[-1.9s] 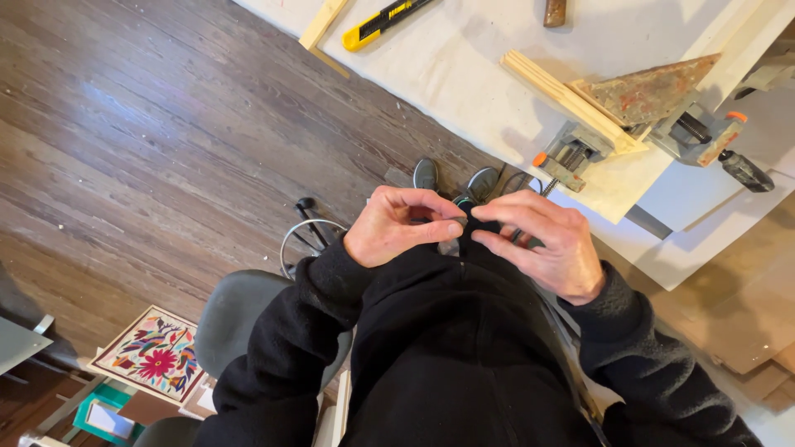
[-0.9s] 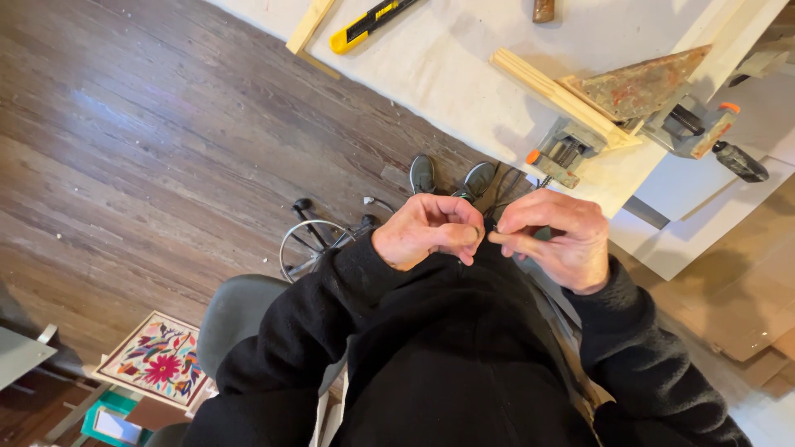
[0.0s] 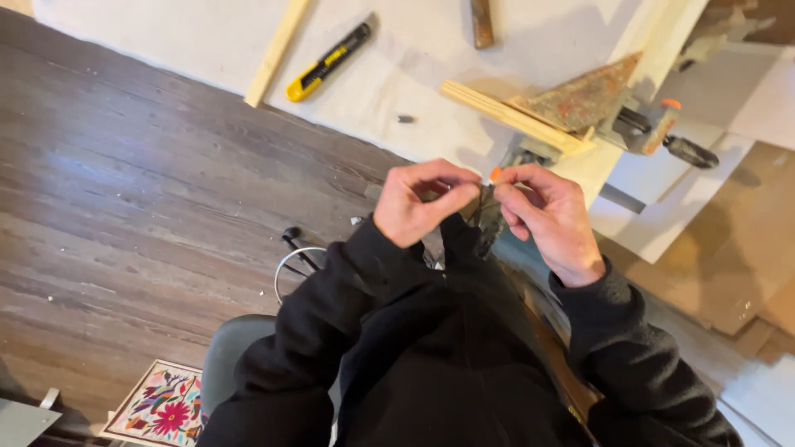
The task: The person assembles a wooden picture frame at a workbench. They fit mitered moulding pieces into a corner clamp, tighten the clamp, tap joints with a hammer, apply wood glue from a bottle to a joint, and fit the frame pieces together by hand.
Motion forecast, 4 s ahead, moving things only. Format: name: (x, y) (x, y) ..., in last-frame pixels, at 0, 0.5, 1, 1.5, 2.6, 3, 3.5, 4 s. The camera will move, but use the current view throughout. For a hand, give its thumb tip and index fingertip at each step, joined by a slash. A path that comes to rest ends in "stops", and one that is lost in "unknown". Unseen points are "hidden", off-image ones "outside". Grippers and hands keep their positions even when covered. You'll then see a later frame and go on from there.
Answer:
wooden-handled hammer: (482, 22) (482, 22) (549, 56) (638, 100) (596, 97) stops
left hand: (468, 189)/(472, 181) (472, 178)/(470, 170) (547, 149)/(550, 141) (568, 149)/(573, 141) (574, 145)/(578, 135) stops
right hand: (501, 192)/(495, 187) (499, 80)/(512, 61) unknown

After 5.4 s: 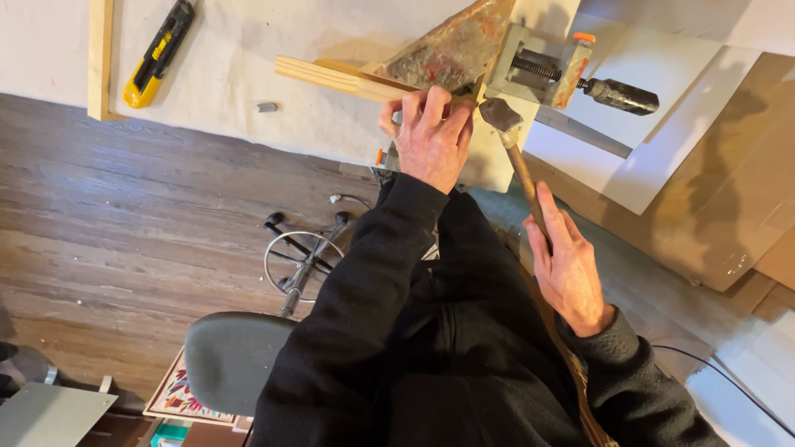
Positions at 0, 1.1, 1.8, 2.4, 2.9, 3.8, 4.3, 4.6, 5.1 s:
wooden-handled hammer: (522, 171) (628, 168) (533, 154) (545, 156) (553, 145) (529, 145) outside outside outside
black clamp screw handle: (622, 96) (622, 96) (622, 96) (622, 96) (622, 96) (622, 96) (622, 96) (622, 96) (606, 87)
black clamp screw handle: hidden hidden hidden hidden hidden hidden hidden (369, 170) (409, 206)
left hand: (469, 120)/(468, 112) (475, 121)/(471, 40) (466, 108)/(479, 17) (461, 104)/(476, 18) (463, 96)/(481, 14) (459, 94)/(476, 14) (464, 122)/(450, 21) (407, 169)/(376, 133) (432, 208)/(417, 202)
right hand: (530, 229)/(544, 184) (596, 255)/(617, 208) (551, 226)/(556, 213) (552, 219)/(557, 209) (550, 212)/(556, 205) (554, 210)/(554, 203) (554, 89)/(560, 42) outside (615, 100)/(619, 71)

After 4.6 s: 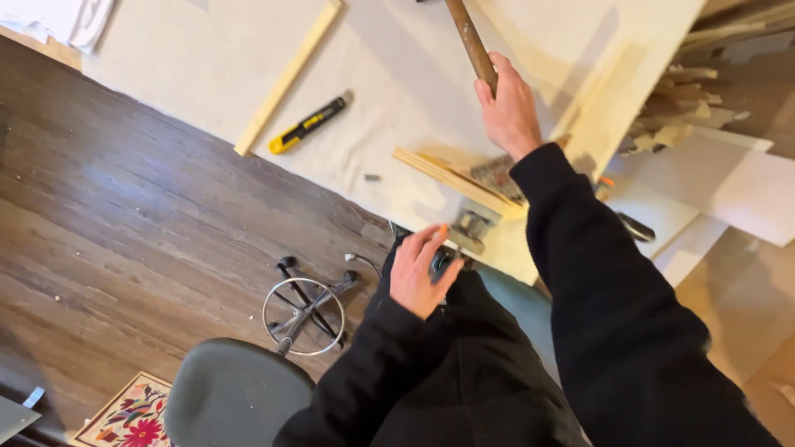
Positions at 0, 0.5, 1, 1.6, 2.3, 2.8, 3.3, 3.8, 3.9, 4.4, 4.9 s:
wooden-handled hammer: (467, 31) (468, 97) stops
rusty triangular metal plate: (497, 174) (497, 174) (497, 174) (497, 174) (497, 174) (497, 174) (539, 181) (504, 142) (509, 141) (466, 148) (466, 148)
L-shaped wooden frame half: (594, 93) (594, 93) (594, 93) (594, 93) (594, 93) (594, 93) (594, 93) (594, 93) (594, 93) (584, 154) (617, 169)
black clamp screw handle: (636, 227) (638, 262) (622, 246) (639, 247) (645, 241) (634, 240) stops
black clamp screw handle: (440, 263) (444, 296) (438, 297) (436, 302) (441, 306) (441, 308) stops
left hand: (462, 268)/(447, 233) (462, 300)/(447, 289) (458, 297)/(444, 310) (449, 303)/(438, 288) (456, 310)/(438, 301) (505, 268)/(462, 223) (532, 218)/(528, 165) (497, 173)/(503, 124) (500, 175)/(505, 128) (508, 228)/(507, 210) (528, 227)/(552, 211)
right hand: (480, 86)/(493, 59) (634, 258)/(639, 236) (615, 245)/(626, 247) (657, 233)/(639, 258) (667, 232)/(644, 252) (669, 243)/(688, 218) (686, 246)/(695, 235) (690, 226)/(693, 219) (677, 209)/(684, 199) (564, 147)/(589, 142) (620, 125)/(634, 101)

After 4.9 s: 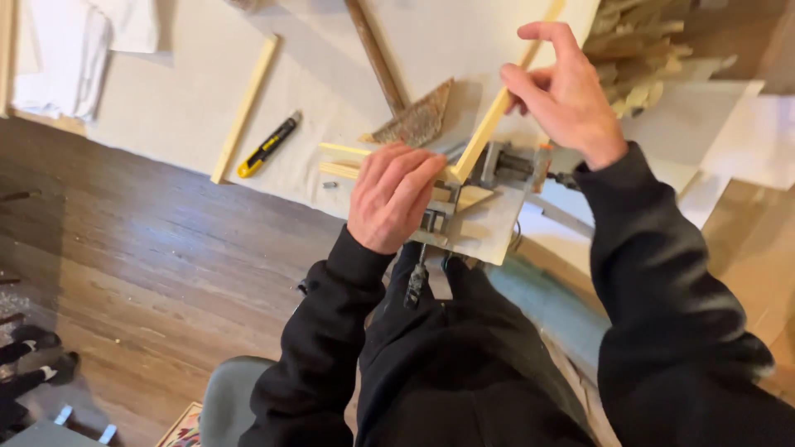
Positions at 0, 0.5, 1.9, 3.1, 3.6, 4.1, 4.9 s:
yellow and black utility knife: (270, 145) (270, 145) (270, 145) (270, 145) (277, 151) (282, 190) (459, 275)
L-shaped wooden frame half: (497, 112) (448, 194) (15, 217) (228, 118) (204, 94) stops
left hand: (431, 177)/(438, 155) (435, 198)/(433, 150) (69, 228)/(7, 206) (212, 197)/(194, 189) (262, 182)/(247, 156) (296, 210)/(298, 189) (427, 252)/(429, 215)
right hand: (504, 75)/(518, 52) (451, 179)/(463, 136) (95, 142)/(103, 90) (310, 229)/(315, 238) (343, 266)/(356, 278) (399, 288)/(399, 293) (452, 249)/(458, 233)

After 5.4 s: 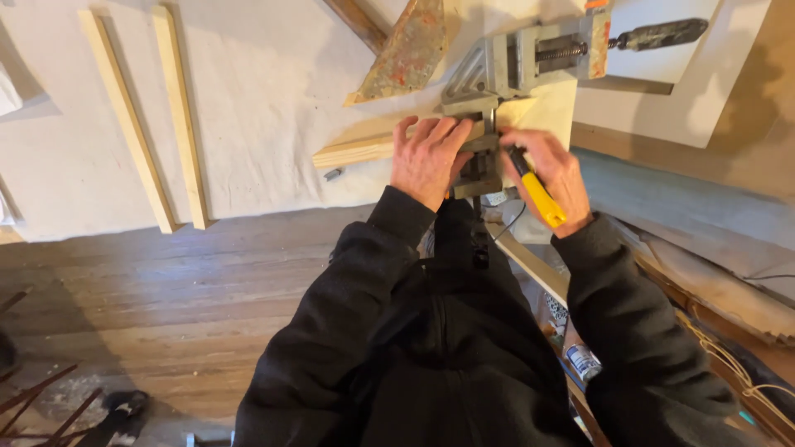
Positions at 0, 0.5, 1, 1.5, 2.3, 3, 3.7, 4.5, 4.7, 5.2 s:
yellow and black utility knife: (532, 184) (526, 182) (541, 176) (556, 161) (535, 189) (254, 221) (258, 194) stops
white glue bottle: outside outside outside outside outside outside outside (83, 52) (43, 47) (6, 268)
L-shaped wooden frame half: (181, 118) (181, 118) (181, 118) (181, 118) (181, 118) (181, 118) (221, 175) (156, 435) (127, 401) (127, 401)
left hand: (464, 155)/(467, 121) (465, 152)/(468, 120) (467, 151)/(471, 118) (464, 153)/(469, 119) (464, 204)/(453, 196) (214, 289)/(241, 295) (227, 194)/(214, 173) (196, 376)/(158, 375) (171, 354)/(125, 352) (164, 373)/(119, 367)
right hand: (511, 149)/(512, 132) (510, 148)/(512, 134) (515, 150)/(515, 132) (520, 145)/(522, 130) (507, 191)/(503, 170) (285, 221)/(259, 212) (127, 78)/(142, 113) outside/(49, 31) (27, 42)/(37, 43) outside/(24, 168)

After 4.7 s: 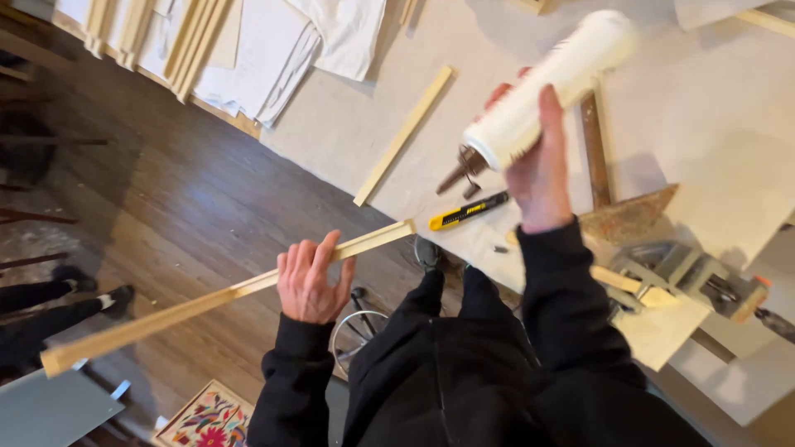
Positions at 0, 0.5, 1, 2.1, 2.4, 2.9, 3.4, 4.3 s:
white glue bottle: (547, 92) (590, 203) (575, 221) (577, 217) (575, 217) (567, 217) (359, 196) (343, 191)
L-shaped wooden frame half: (304, 262) (321, 265) (317, 271) (321, 270) (321, 270) (325, 272) (397, 252) (397, 249)
left hand: (351, 258)/(336, 233) (369, 268)/(354, 242) (365, 277)/(351, 246) (369, 277)/(356, 247) (369, 278)/(355, 248) (373, 275)/(360, 249) (467, 261)/(448, 253) (469, 269)/(453, 256)
right hand: (557, 91)/(524, 79) (591, 230)/(587, 161) (599, 252)/(581, 170) (621, 249)/(597, 172) (617, 251)/(594, 175) (604, 251)/(605, 158) (407, 248)/(398, 140) (364, 207)/(379, 124)

